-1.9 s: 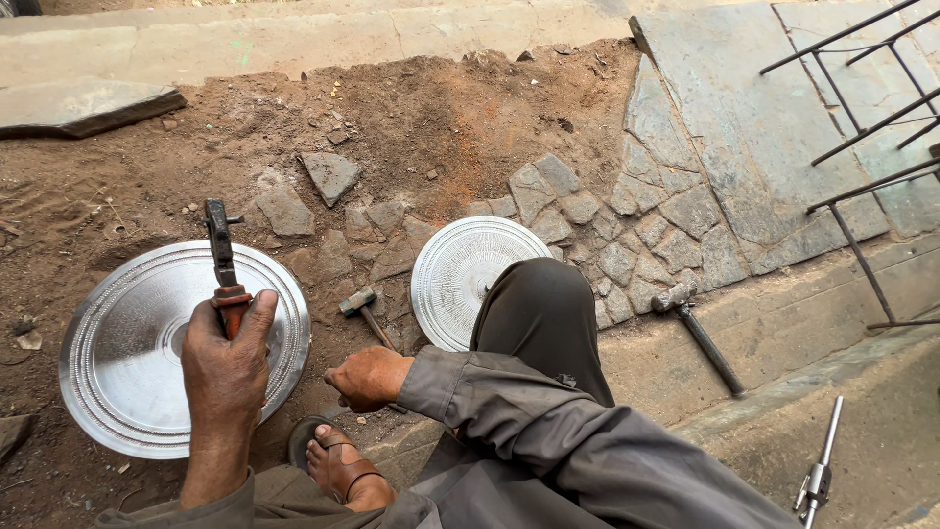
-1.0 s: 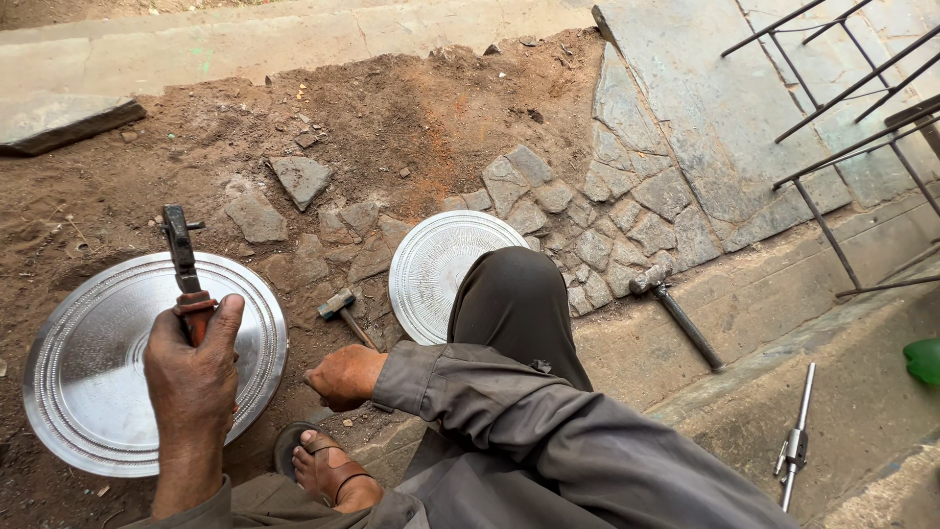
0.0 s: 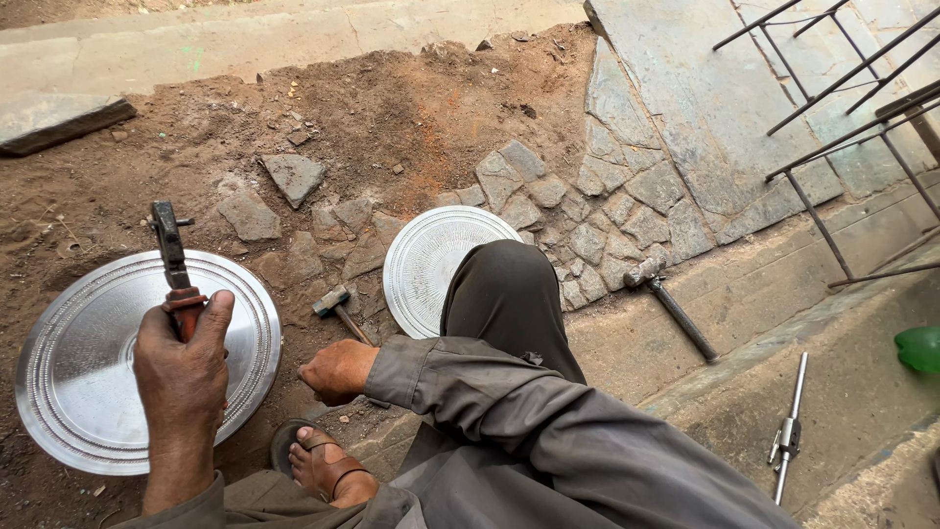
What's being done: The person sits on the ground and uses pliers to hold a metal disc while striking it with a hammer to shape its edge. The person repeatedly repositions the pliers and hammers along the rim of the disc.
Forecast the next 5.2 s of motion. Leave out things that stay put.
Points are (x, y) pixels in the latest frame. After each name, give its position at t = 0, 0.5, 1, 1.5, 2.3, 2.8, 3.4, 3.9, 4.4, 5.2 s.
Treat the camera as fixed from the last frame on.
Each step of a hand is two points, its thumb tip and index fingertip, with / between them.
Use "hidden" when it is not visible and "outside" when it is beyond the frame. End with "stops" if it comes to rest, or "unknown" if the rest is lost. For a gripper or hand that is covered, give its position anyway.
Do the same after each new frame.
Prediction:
red-handled pliers: (176, 273) (167, 279) (173, 277) (172, 278) (185, 298) (101, 309) outside (118, 301) (183, 306) (198, 298)
small wooden-handled hammer: (344, 316) (344, 316) (344, 316) (344, 316) (344, 316) (344, 316) (344, 316) (344, 316) (346, 312) (339, 290)
right hand: (307, 399)/(309, 381) (309, 400)/(312, 384) (307, 397)/(311, 386) (307, 397)/(311, 388) outside (248, 497)/(244, 488) (330, 454)/(331, 448) (361, 367)/(361, 348) (339, 334)/(336, 324) (326, 304)/(338, 301)

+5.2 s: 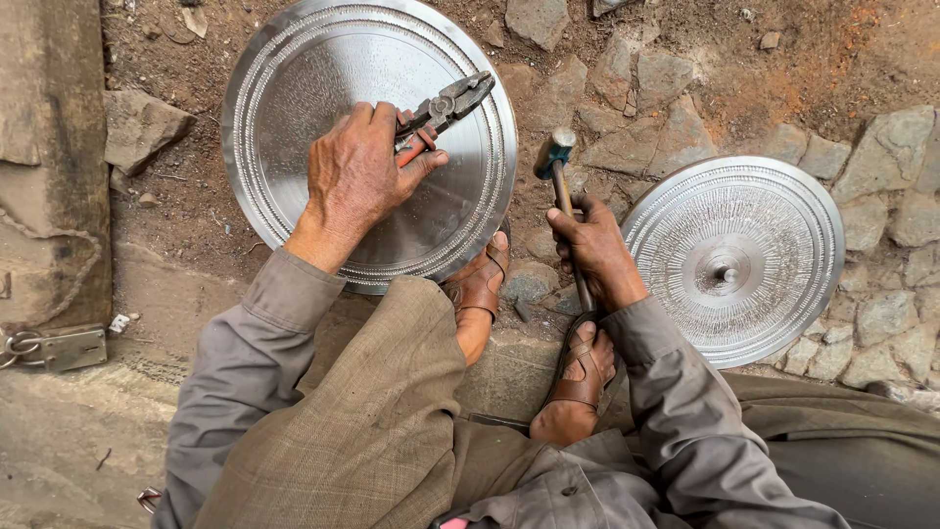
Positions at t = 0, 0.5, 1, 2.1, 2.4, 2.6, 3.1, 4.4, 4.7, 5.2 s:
red-handled pliers: (429, 119) (430, 117) (439, 116) (443, 111) (441, 110) (440, 111) (444, 112) (446, 115) stops
small wooden-handled hammer: (561, 184) (580, 164) (583, 127) (610, 159) (609, 156) (607, 157) (600, 156) (614, 155) (612, 154) outside
left hand: (446, 162)/(396, 127) (447, 161)/(398, 126) (454, 149)/(400, 120) (457, 155)/(406, 115) (455, 157)/(404, 117) (455, 157)/(404, 115) (460, 154)/(404, 121) (461, 160)/(407, 122) (460, 160)/(406, 121) (463, 153)/(410, 127)
right hand: (548, 208)/(556, 203) (574, 193)/(569, 190) (590, 191)/(602, 140) (617, 231)/(632, 173) (616, 228)/(630, 170) (615, 227)/(630, 169) (610, 228)/(623, 174) (620, 230)/(634, 172) (622, 237)/(636, 181) unknown

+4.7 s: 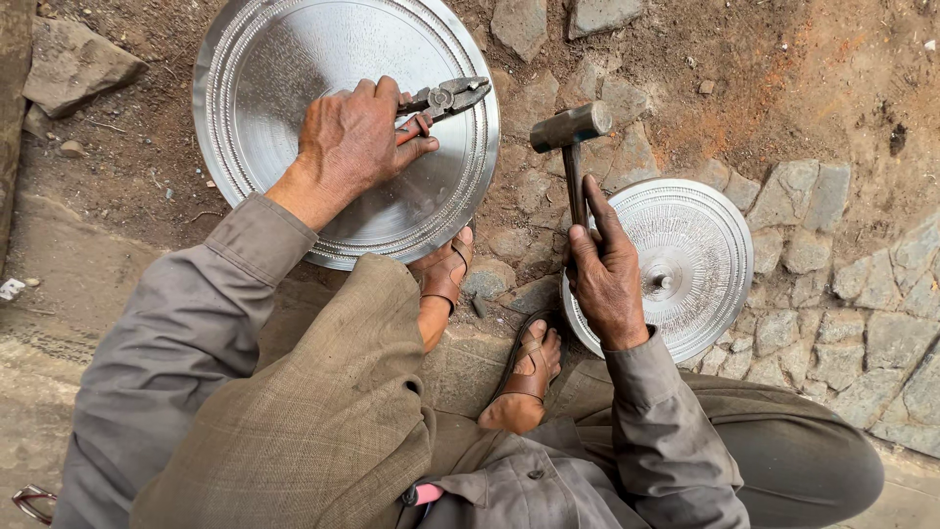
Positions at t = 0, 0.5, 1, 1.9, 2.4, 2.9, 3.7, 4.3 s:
small wooden-handled hammer: (573, 165) (905, 104) (590, 160) (579, 152) (534, 115) (585, 169) (893, 110) (577, 167)
right hand: (577, 239)/(593, 191) (863, 100)/outside (596, 229)/(611, 177) (588, 217)/(602, 156) (552, 177)/(561, 122) (586, 242)/(600, 194) (789, 117)/outside (580, 234)/(591, 187)

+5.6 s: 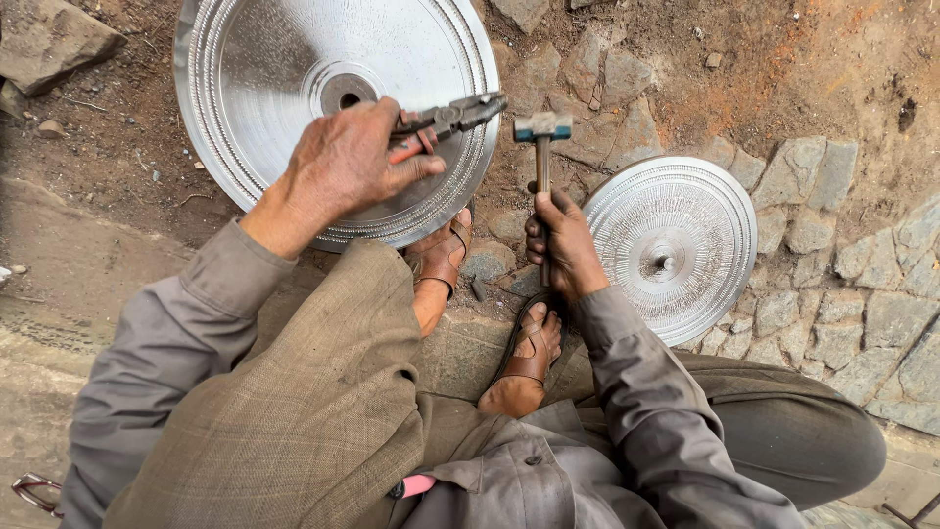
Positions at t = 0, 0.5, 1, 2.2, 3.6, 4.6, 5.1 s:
red-handled pliers: (432, 125) (459, 192) (457, 188) (425, 100) (433, 105) (439, 108) (426, 107)
small wooden-handled hammer: (542, 165) (504, 223) (504, 223) (515, 196) (576, 130) (584, 102) (584, 155)
left hand: (438, 176)/(395, 139) (470, 230)/(421, 205) (461, 233)/(421, 200) (437, 149)/(381, 110) (444, 149)/(386, 117) (450, 153)/(395, 123) (438, 150)/(383, 119)
right hand: (537, 194)/(527, 187) (514, 193)/(508, 186) (505, 183)/(502, 180) (494, 218)/(502, 200) (569, 179)/(577, 156) (589, 196)/(604, 138) (586, 230)/(604, 178)

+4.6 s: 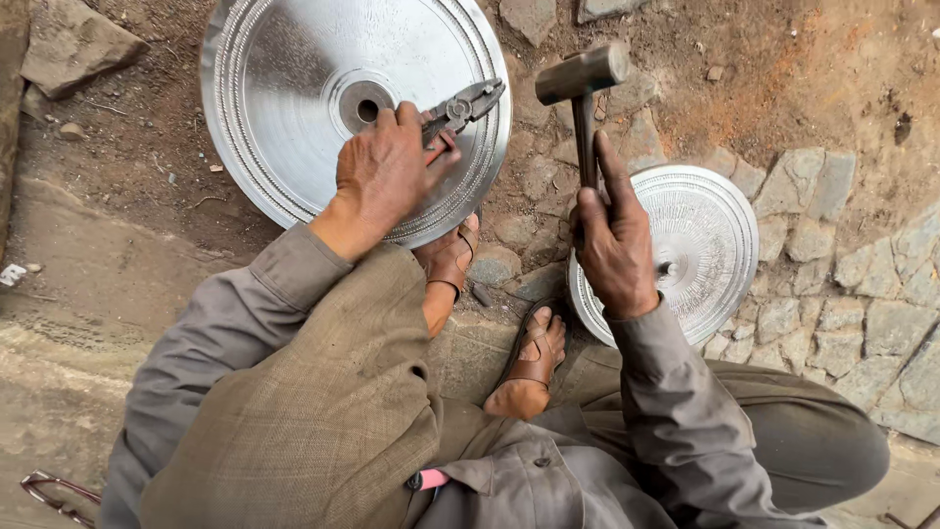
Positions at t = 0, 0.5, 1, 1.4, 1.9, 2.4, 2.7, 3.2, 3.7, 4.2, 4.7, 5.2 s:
small wooden-handled hammer: (583, 116) (585, 165) (581, 167) (581, 167) (579, 167) (581, 142) (753, 95) (582, 173) (577, 173) (576, 172) (570, 169) (509, 135)
left hand: (455, 161)/(404, 133) (445, 159)/(393, 128) (444, 159)/(390, 129) (445, 161)/(392, 131) (443, 160)/(390, 127) (449, 161)/(394, 129) (425, 155)/(401, 123) (448, 160)/(400, 121) (442, 164)/(396, 120) (443, 165)/(399, 121) (444, 164)/(393, 125) (451, 160)/(404, 124)
right hand: (587, 204)/(602, 150) (584, 237)/(602, 188) (575, 236)/(595, 187) (574, 235)/(594, 186) (572, 236)/(590, 187) (586, 214)/(606, 156) (654, 155)/(729, 97) (585, 244)/(599, 192) (574, 244)/(590, 193) (575, 246)/(590, 195) (571, 240)/(586, 191) (542, 180)/(539, 125)

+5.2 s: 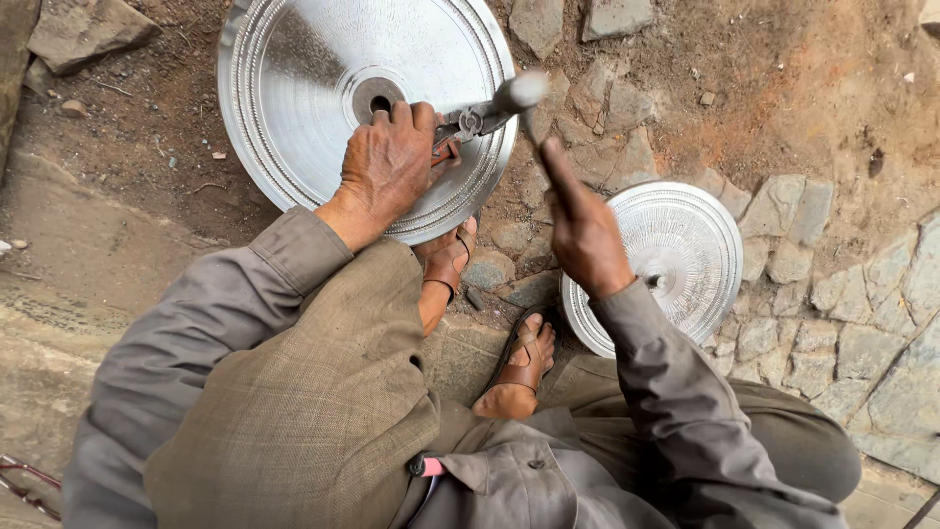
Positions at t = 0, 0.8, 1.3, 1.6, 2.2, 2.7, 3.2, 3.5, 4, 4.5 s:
red-handled pliers: (457, 126) (446, 126) (447, 128) (454, 130) (335, 43) (221, 73) (197, 16) (172, 24) (381, 90) (417, 83)
small wooden-handled hammer: (532, 129) (593, 180) (597, 172) (846, 169) (535, 187) (545, 179) (545, 179) (545, 179) (545, 179) (538, 171)
left hand: (458, 161)/(414, 123) (447, 170)/(408, 122) (449, 167)/(406, 123) (453, 164)/(410, 124) (401, 77)/(352, 50) outside (220, 9)/(216, 20) (206, 51)/(205, 69) (393, 129)/(345, 112) (431, 127)/(378, 87)
right hand: (551, 183)/(554, 128) (577, 253)/(591, 209) (583, 244)/(599, 197) (724, 185)/(835, 105) (515, 210)/(532, 183) (500, 168)/(491, 150) (503, 134)/(500, 115) (501, 106)/(499, 85) (520, 183)/(525, 176) (490, 223)/(517, 213)

